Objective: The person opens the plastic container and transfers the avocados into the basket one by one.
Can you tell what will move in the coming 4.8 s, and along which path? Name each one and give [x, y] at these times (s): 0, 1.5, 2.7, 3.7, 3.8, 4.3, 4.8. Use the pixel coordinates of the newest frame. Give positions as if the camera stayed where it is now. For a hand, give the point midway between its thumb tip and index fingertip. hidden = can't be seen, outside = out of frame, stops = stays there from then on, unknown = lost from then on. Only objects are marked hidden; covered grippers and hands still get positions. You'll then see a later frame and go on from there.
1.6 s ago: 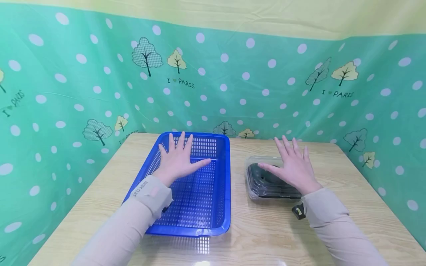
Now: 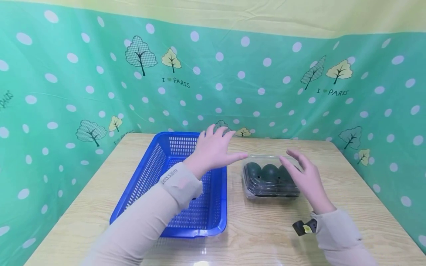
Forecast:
clear plastic clamshell container lid: [270, 172] [274, 172] [275, 173] [276, 172] [276, 170] [278, 162] [277, 153]
left hand: [239, 142] [270, 181] [270, 184] [268, 178] [268, 176] [267, 164] [263, 153]
right hand: [285, 153] [300, 178] [285, 199] stops

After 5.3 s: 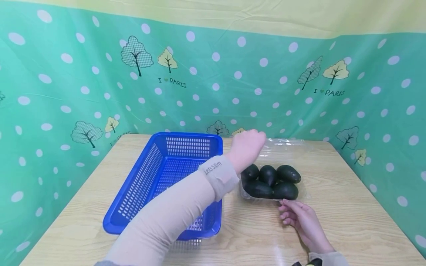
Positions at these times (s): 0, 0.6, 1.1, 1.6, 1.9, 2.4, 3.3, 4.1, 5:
clear plastic clamshell container lid: [272, 149] [270, 144] [270, 143] [268, 147] [265, 148] [264, 149] stops
left hand: [256, 145] [253, 135] [253, 130] [250, 137] [249, 139] [250, 140] [250, 165] [248, 174] [249, 178]
right hand: [280, 203] [280, 203] [280, 203] [280, 203] [286, 204] [300, 183] [307, 170] [301, 176] [301, 179]

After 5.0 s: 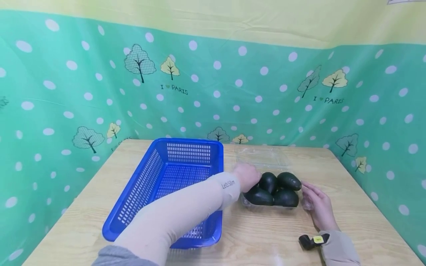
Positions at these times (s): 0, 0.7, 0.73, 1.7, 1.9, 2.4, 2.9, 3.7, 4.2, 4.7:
dark green avocado: [254, 185] hidden hidden [257, 179] [257, 176] [257, 170] [253, 163] [246, 156] [238, 151] [231, 149]
left hand: [250, 184] [251, 186] [251, 186] [252, 181] [253, 180] [253, 176] [252, 167] [244, 152] [235, 150] [227, 149]

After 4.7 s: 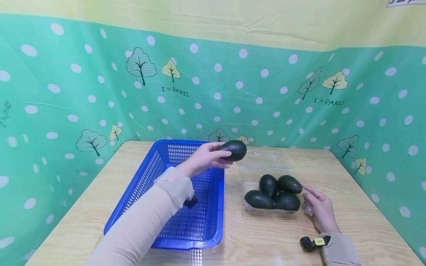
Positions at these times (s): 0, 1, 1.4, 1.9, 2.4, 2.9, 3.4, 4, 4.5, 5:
dark green avocado: [232, 151] [221, 155] [213, 154] [210, 156] [205, 164] [204, 167] [204, 170] [202, 173] [202, 174] [205, 183]
left hand: [228, 151] [218, 152] [211, 152] [207, 156] [202, 164] [203, 166] [203, 169] [201, 171] [202, 169] [207, 161]

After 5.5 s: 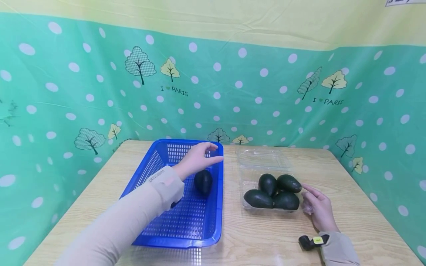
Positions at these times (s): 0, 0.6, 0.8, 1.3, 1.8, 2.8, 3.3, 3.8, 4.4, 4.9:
left hand: [218, 153] [240, 157] [247, 159] [260, 161] [269, 167] [275, 179] [272, 187] [268, 192] [266, 198] [266, 205]

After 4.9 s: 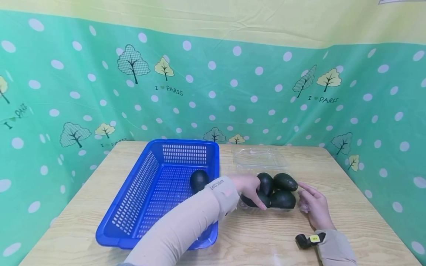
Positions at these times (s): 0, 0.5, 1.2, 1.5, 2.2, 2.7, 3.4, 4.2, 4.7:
dark green avocado: [255, 199] [255, 199] [258, 197] [260, 194] [266, 186] [270, 180] [271, 172] [270, 163] [265, 158]
left hand: [260, 204] [261, 202] [263, 199] [264, 196] [269, 189] [273, 185] [275, 177] [274, 165] [270, 159]

